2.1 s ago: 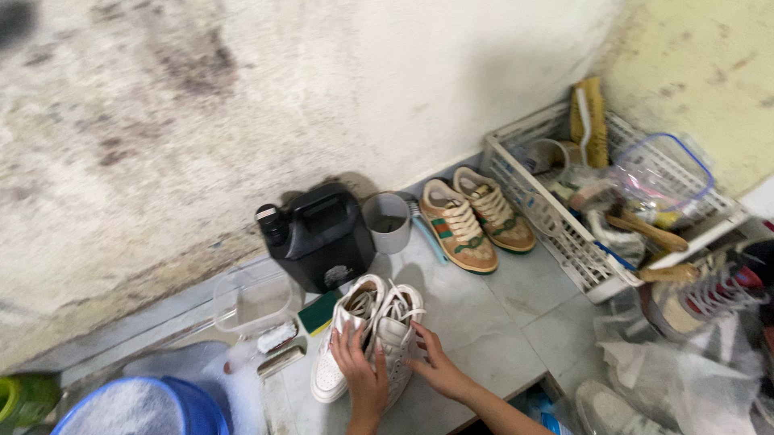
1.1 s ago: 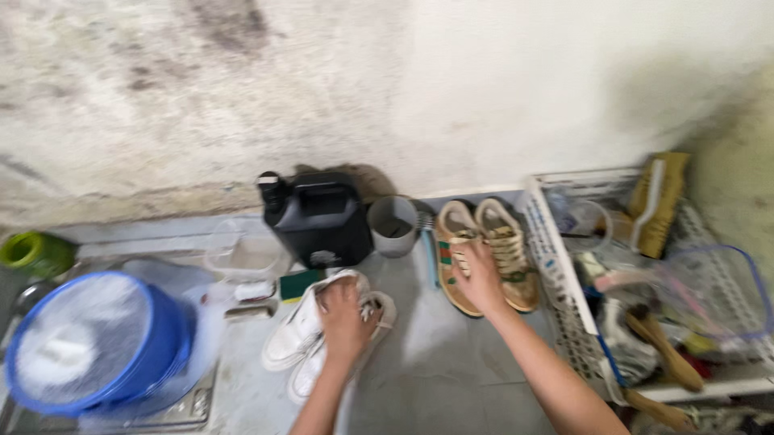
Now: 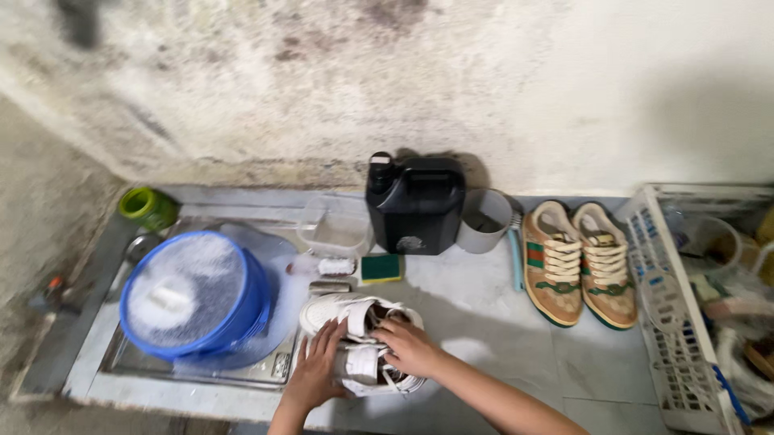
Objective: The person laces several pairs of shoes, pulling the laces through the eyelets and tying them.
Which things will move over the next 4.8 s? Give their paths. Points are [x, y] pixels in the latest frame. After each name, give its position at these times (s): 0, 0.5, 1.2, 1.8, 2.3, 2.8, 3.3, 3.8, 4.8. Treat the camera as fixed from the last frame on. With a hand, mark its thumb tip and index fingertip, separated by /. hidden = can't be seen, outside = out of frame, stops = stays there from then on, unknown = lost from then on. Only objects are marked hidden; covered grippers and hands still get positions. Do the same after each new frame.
white sneaker: [366, 367] [355, 381] stops
tan sneaker with green and orange stripes: [553, 263] [553, 263] [544, 321] [471, 359] [471, 357] [479, 349] [494, 323] [483, 301] [467, 320]
tan sneaker with green and orange stripes: [605, 266] [608, 262] [601, 353] [529, 376] [536, 345] stops
cream shoelace: [561, 260] [561, 260] [560, 329] [484, 360] [478, 355] [500, 348] [528, 331] hidden hidden
cream shoelace: [606, 262] [603, 328] [601, 369] [530, 373] [543, 344] stops
left hand: [351, 401]/[344, 317] [489, 345]/[481, 323] [482, 330]/[468, 307] [463, 340]/[462, 317] [447, 354]/[456, 319] [469, 323]/[477, 313] [479, 299]/[455, 259] [472, 308]/[460, 280] [449, 295]/[463, 293]
right hand: [384, 353]/[375, 333] [567, 241]/[587, 227] [563, 324]/[575, 327] [492, 373]/[506, 338] [479, 335]/[478, 315] [465, 362]/[509, 315] [496, 348]/[516, 307] [463, 373]/[488, 334] [489, 357]/[511, 306]

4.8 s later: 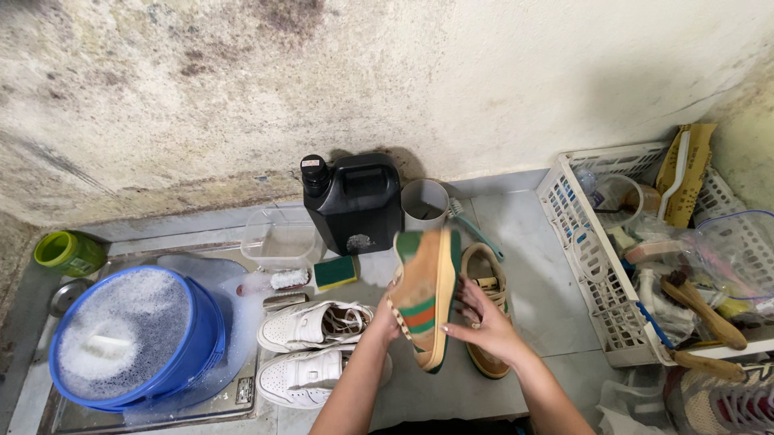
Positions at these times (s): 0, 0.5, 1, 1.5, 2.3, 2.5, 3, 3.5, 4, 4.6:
tan sneaker with green and orange stripes: [422, 296] [446, 297] [426, 317] [429, 317] [435, 344] stops
cream shoelace: hidden hidden [429, 313] [431, 311] [437, 345] [443, 344] stops
left hand: [405, 277]/[418, 273] [423, 273]/[436, 267] [414, 279]/[408, 287] [421, 312]/[405, 297] [421, 331]/[414, 329] [431, 348]/[425, 339] [423, 346]/[414, 345] [415, 336]/[412, 341] [403, 360]/[395, 369] [397, 326]/[386, 349]
right hand: [447, 327]/[462, 276] [456, 322]/[467, 276] [431, 314]/[455, 272] [440, 310]/[441, 302] [454, 343]/[460, 340] [456, 345]/[464, 335] [463, 348]/[475, 343] [477, 343]/[494, 345] [498, 347]/[515, 351] [499, 320]/[497, 323]

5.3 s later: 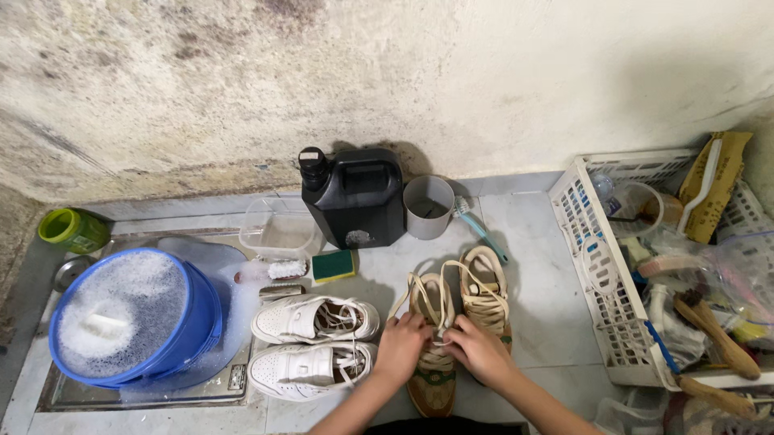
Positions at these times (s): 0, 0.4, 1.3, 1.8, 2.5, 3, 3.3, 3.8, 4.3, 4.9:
tan sneaker with green and orange stripes: [432, 346] [439, 350] [439, 330] [439, 330] [439, 330] [437, 326] [438, 342] [444, 353] [437, 348] [438, 344]
cream shoelace: [435, 342] [441, 345] [442, 329] [441, 321] [442, 318] [443, 322] [443, 326] [451, 345] [447, 353] [444, 348]
left hand: [423, 344]/[425, 337] [428, 366]/[423, 359] [394, 316]/[384, 319] [365, 314]/[347, 321] [409, 266]/[400, 254] [431, 335]/[432, 317] [440, 350]/[437, 332] [440, 366]/[435, 358] [427, 374]/[422, 360] [418, 346]/[411, 349]
right hand: [448, 353]/[450, 345] [458, 370]/[464, 362] [487, 326]/[495, 332] [513, 319]/[519, 325] [483, 274]/[486, 251] [448, 335]/[447, 323] [451, 353]/[453, 345] [457, 378]/[460, 365] [480, 372]/[482, 360] [496, 343]/[501, 351]

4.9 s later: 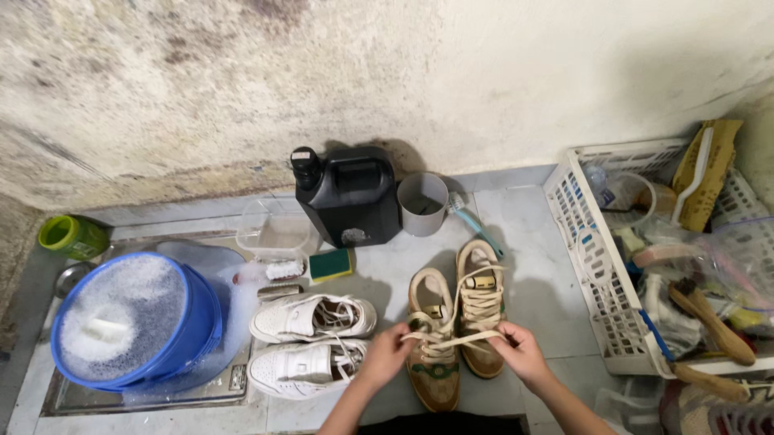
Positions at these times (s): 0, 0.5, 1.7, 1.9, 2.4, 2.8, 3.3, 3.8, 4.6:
left hand: [413, 342]/[406, 345] [388, 314]/[377, 330] [427, 350]/[424, 340] [429, 360]/[426, 348] [425, 353]/[419, 347] [412, 371]/[404, 367] [396, 369]/[387, 364] [380, 339]/[370, 344] [336, 325]/[332, 326]
right hand: [491, 338]/[496, 345] [515, 336]/[518, 351] [455, 355]/[454, 345] [450, 365]/[445, 348] [439, 358]/[450, 354] [445, 379]/[452, 370] [468, 370]/[466, 357] [475, 357]/[488, 360] [525, 342]/[537, 355]

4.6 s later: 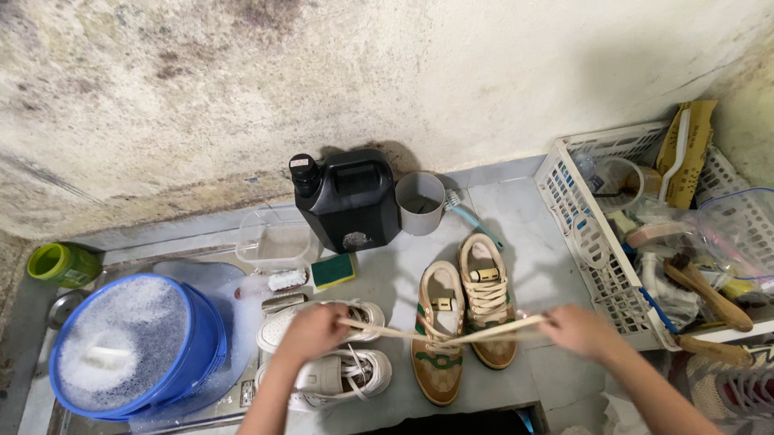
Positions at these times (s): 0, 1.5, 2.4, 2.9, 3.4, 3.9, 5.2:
tan sneaker with green and orange stripes: [439, 334] [437, 334] [422, 285] [423, 292] [428, 301] stops
cream shoelace: [439, 341] [441, 325] [127, 336] [175, 272] [350, 201] [383, 219] [528, 333]
left hand: [345, 331]/[341, 332] [442, 365]/[434, 349] outside [25, 234]/[83, 296] [288, 97]/[321, 150] [274, 156]/[301, 158] [484, 343]/[482, 310]
right hand: [534, 330]/[546, 342] [450, 271]/[445, 259] [457, 236]/[458, 229] [425, 322]/[428, 315] [457, 338]/[460, 301] [476, 305]/[460, 291] [522, 339]/[511, 330]

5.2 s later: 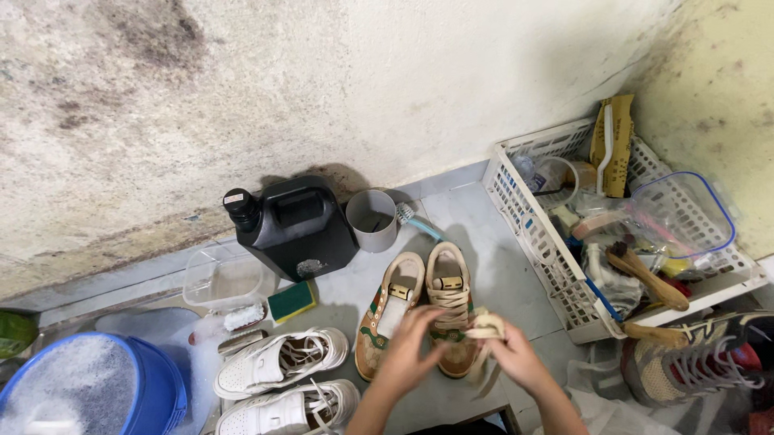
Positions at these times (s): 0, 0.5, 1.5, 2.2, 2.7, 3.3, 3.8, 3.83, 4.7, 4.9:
tan sneaker with green and orange stripes: [388, 315] [389, 318] [391, 333] [370, 317] stops
tan sneaker with green and orange stripes: [450, 309] [450, 309] [450, 309] [450, 309] [447, 314] [451, 328] [447, 354] [447, 352] [444, 326] [444, 326]
cream shoelace: [486, 331] [439, 255] [398, 300] [363, 279] stops
cream shoelace: [449, 306] [449, 306] [449, 306] [449, 306] [447, 310] [453, 324] [448, 354] [448, 352] [445, 313] [443, 322]
left hand: [444, 348]/[439, 316] [405, 298]/[400, 287] [407, 318]/[387, 293] [375, 288]/[353, 288] [438, 284]/[422, 293] [426, 310]/[426, 319] [429, 327]/[423, 348] [425, 325]/[422, 346] [378, 305]/[393, 304] [369, 304]/[388, 282]
right hand: [482, 338]/[472, 331] [455, 236]/[437, 232] [410, 301]/[398, 299] [469, 272]/[473, 264] [463, 298]/[462, 303] [480, 324]/[486, 330] [474, 328]/[466, 338] [474, 328]/[467, 339] [498, 296]/[487, 295] [503, 296]/[488, 286]

